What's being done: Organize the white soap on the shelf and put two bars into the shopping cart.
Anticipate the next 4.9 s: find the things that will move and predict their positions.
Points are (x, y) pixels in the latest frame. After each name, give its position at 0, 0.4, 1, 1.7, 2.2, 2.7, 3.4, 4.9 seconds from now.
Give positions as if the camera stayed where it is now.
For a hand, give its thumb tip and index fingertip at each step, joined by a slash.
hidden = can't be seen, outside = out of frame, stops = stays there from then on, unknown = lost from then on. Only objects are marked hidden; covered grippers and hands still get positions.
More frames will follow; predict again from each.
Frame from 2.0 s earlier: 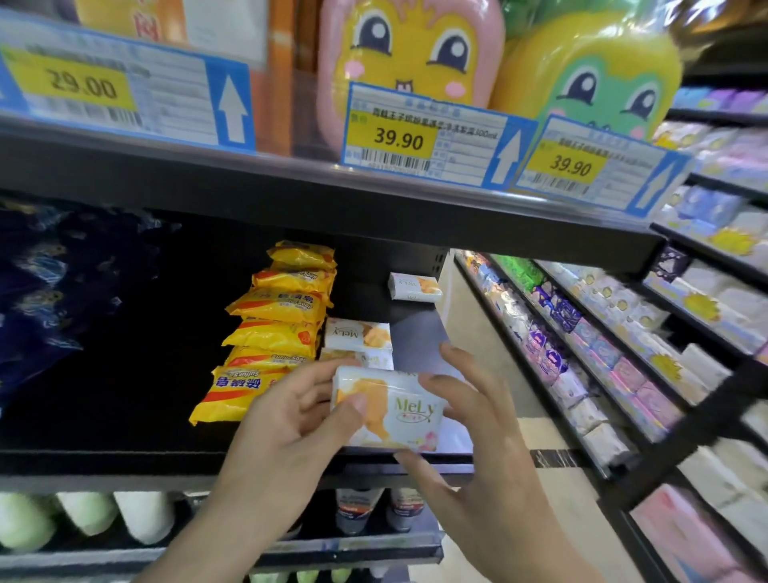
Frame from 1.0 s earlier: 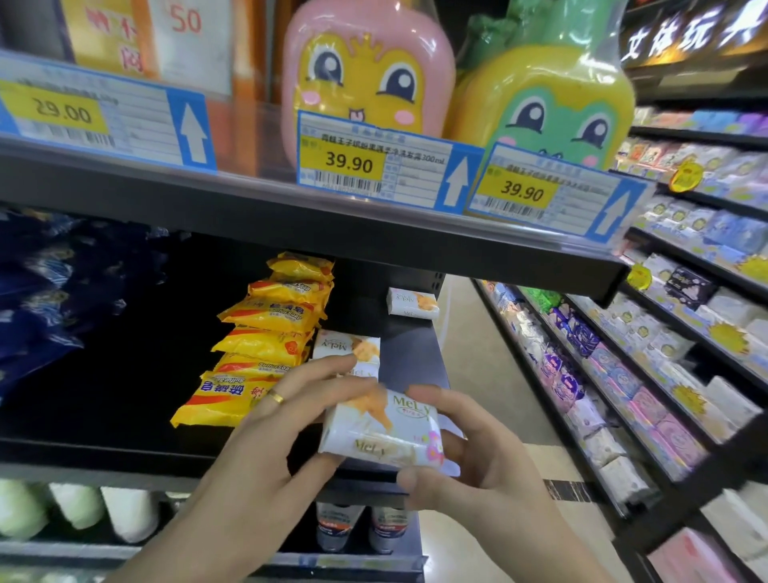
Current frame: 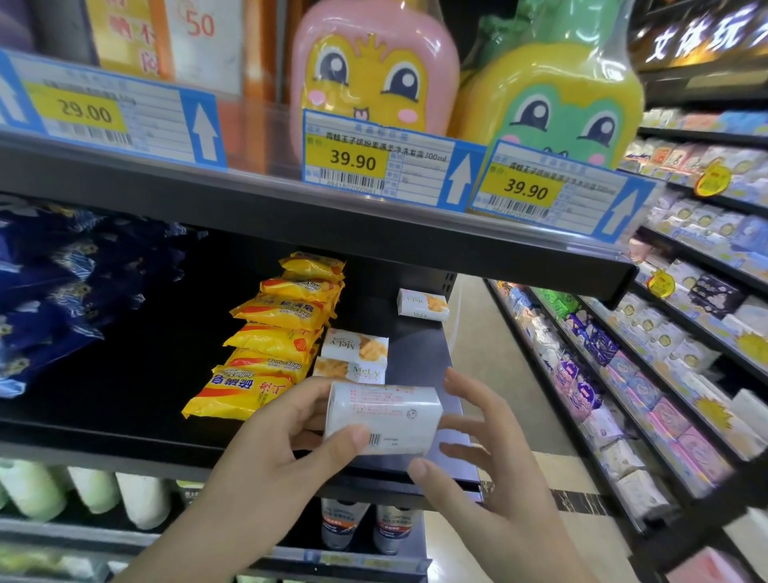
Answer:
white MeLy soap bar: (383, 418) (381, 417) (395, 426) (396, 414) (381, 414) (359, 337) stops
white MeLy soap bar: (422, 305) (422, 305) (422, 305) (422, 305) (422, 305) (422, 305) (413, 304) (380, 433)
left hand: (366, 433)/(370, 391) (358, 408)/(368, 392) (376, 409)/(383, 421) (390, 422)/(380, 395) (350, 387)/(363, 398) (359, 471)/(364, 443) (357, 466)/(358, 440) (353, 477)/(342, 390)
right hand: (413, 473)/(445, 379) (410, 472)/(409, 407) (427, 434)/(418, 397) (415, 431)/(420, 386) (387, 461)/(385, 387) (360, 355)/(365, 322) (420, 322)/(420, 293) (382, 482)/(434, 377)

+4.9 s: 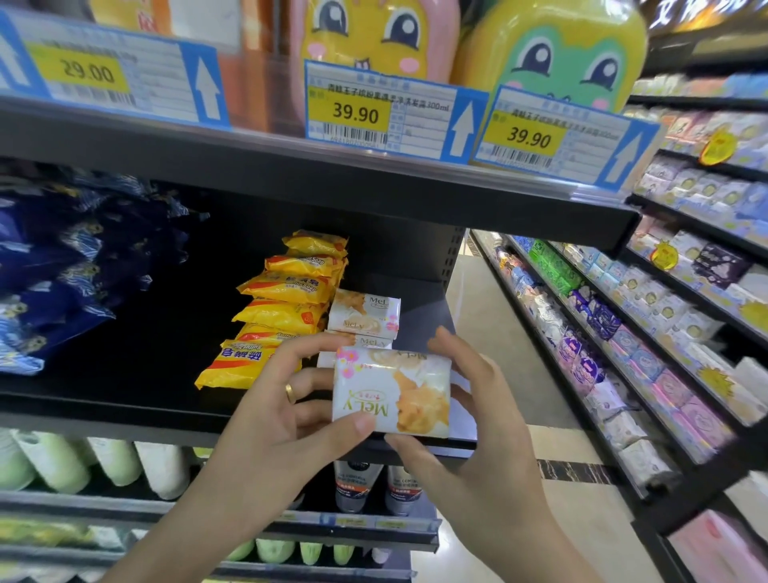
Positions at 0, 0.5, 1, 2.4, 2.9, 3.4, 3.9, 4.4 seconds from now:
white MeLy soap bar: (391, 391) (392, 386) (400, 386) (379, 388) (390, 375) (388, 381) (402, 381) (435, 283)
left hand: (367, 431)/(352, 351) (340, 431)/(347, 330) (365, 415)/(383, 348) (357, 370)/(364, 370) (355, 359)/(360, 338) (377, 395)/(372, 365) (381, 367)/(387, 368) (368, 409)/(375, 359)
right hand: (394, 436)/(441, 336) (391, 443)/(426, 356) (401, 430)/(416, 364) (418, 409)/(398, 370) (408, 399)/(403, 354) (417, 385)/(412, 353) (407, 428)/(407, 357) (437, 298)/(440, 273)

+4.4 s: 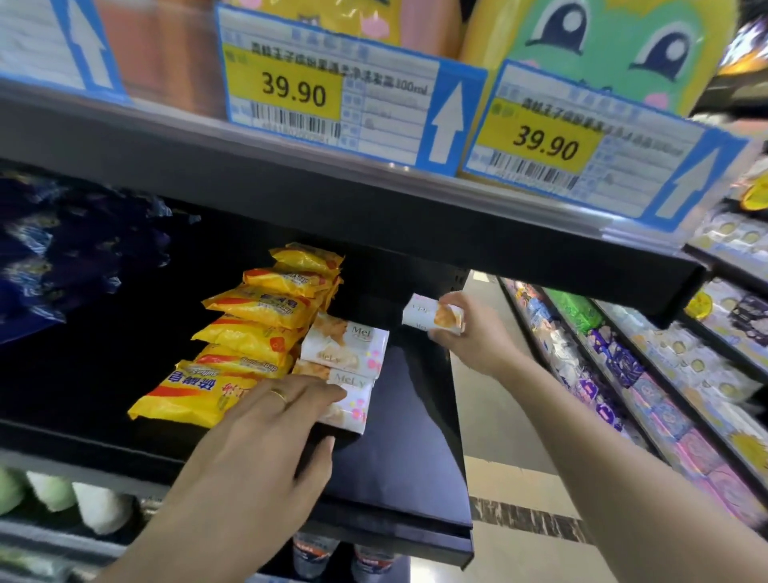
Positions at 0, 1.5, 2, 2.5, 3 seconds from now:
white MeLy soap bar: (344, 345) (433, 293) (426, 290) stops
white MeLy soap bar: (337, 394) hidden hidden (412, 322) (418, 326)
left hand: (327, 467)/(344, 405) (448, 411)/(451, 402) (425, 333)/(424, 323) (409, 385)/(424, 363) (359, 471)/(365, 440)
right hand: (435, 332)/(441, 304) (437, 309)/(441, 309) (437, 302)/(437, 303) (435, 297)/(434, 291) (345, 375)/(339, 326)

